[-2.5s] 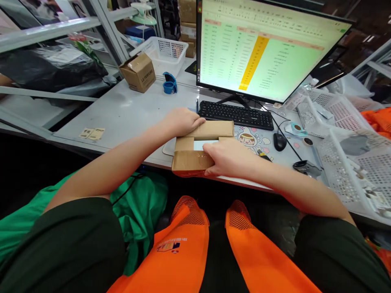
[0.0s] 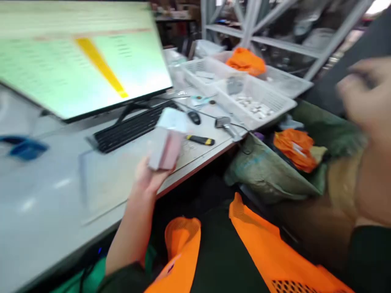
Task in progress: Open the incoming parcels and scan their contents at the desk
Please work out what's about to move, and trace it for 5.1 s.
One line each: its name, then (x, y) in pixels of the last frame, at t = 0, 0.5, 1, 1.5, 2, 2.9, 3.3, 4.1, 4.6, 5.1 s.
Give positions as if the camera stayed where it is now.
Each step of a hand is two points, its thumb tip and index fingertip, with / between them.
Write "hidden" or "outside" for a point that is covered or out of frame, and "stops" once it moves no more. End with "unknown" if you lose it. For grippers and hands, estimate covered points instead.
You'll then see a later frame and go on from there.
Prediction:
white product box: (167, 140) (147, 176) (149, 167) (132, 155) (153, 176) hidden hidden hidden hidden hidden
grey barcode scanner: (226, 125) (226, 125) (222, 124) (211, 145) (214, 123) (220, 122) stops
left hand: (163, 144)/(176, 144) (103, 210)/(129, 176) (126, 173)/(123, 174) (130, 168)/(101, 173) (127, 184)/(127, 183) (180, 173)/(183, 168) (106, 218)/(111, 214) (128, 140)/(132, 140) (137, 149)/(140, 147) (123, 151)/(115, 145)
right hand: (333, 81)/(324, 113) (172, 177)/(165, 143) (219, 127)/(227, 123) (212, 160)/(207, 156) (211, 127)/(215, 127) (257, 138)/(251, 135) (160, 124)/(158, 120) (188, 120)/(187, 112) stops

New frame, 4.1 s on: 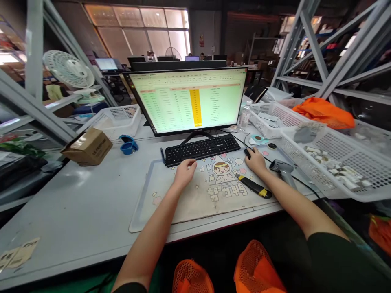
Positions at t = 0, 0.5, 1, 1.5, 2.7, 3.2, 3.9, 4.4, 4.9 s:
left hand: (197, 163)/(198, 162) (199, 171)/(200, 170) (186, 167)/(182, 160) (188, 164)/(183, 156) (193, 163)/(188, 155) (195, 159)/(192, 152) (220, 151)/(216, 145) (213, 155)/(209, 148) (218, 148)/(214, 143)

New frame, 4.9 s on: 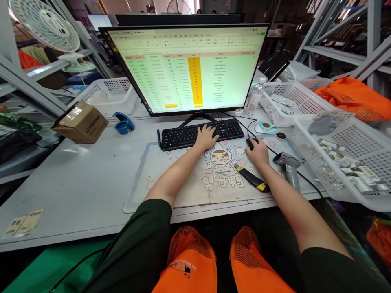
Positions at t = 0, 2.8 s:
left hand: (217, 134)/(214, 127) outside

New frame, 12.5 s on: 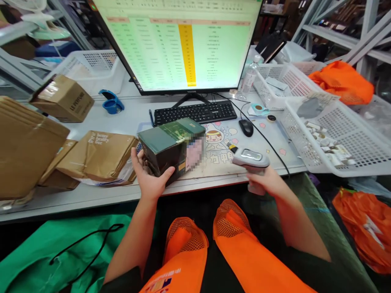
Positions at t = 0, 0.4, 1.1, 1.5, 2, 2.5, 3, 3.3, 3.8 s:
grey barcode scanner: (252, 163) (270, 142) (277, 148) stops
black and yellow utility knife: (233, 148) (233, 148) (233, 148) (231, 155) (219, 182) (213, 195) (209, 181) (248, 154) (223, 183)
dark green taped parcel: (172, 146) (170, 152) (169, 166) (169, 164) (161, 168) (176, 160) (176, 159) (179, 166) (170, 170)
left hand: (172, 167)/(132, 146) (166, 168)/(174, 141) (187, 192)/(179, 182) (185, 188)/(181, 188) (138, 195)/(140, 186) (174, 176)/(165, 164) (183, 182)/(181, 174) (158, 190)/(161, 184) (150, 193)/(152, 184)
right hand: (248, 169)/(248, 161) (262, 136)/(263, 137) (215, 120)/(218, 115) (239, 160)/(244, 155) (229, 170)/(225, 161) (216, 187)/(211, 174) (216, 172)/(212, 161) (249, 151)/(248, 142) (231, 179)/(226, 167)

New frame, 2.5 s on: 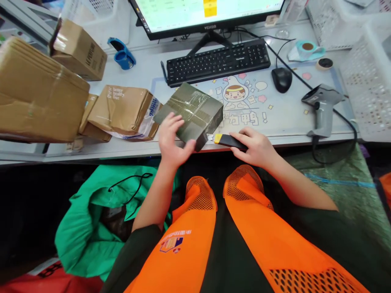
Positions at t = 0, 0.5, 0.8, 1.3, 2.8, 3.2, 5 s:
black and yellow utility knife: (230, 142) (227, 125) (289, 91) (249, 114) (224, 107) (145, 129) hidden
dark green taped parcel: (190, 114) (189, 113) (193, 122) (184, 126) (186, 121) (202, 117) (205, 119)
left hand: (188, 131)/(179, 118) (197, 139)/(195, 131) (173, 144)/(176, 139) (165, 145)/(167, 138) (184, 147)/(170, 129) (211, 146)/(205, 135) (209, 147)/(204, 137)
right hand: (232, 147)/(228, 134) (234, 132)/(230, 119) (281, 107)/(282, 96) (251, 139)/(247, 126) (253, 120)/(247, 109) (210, 128)/(209, 122) unknown

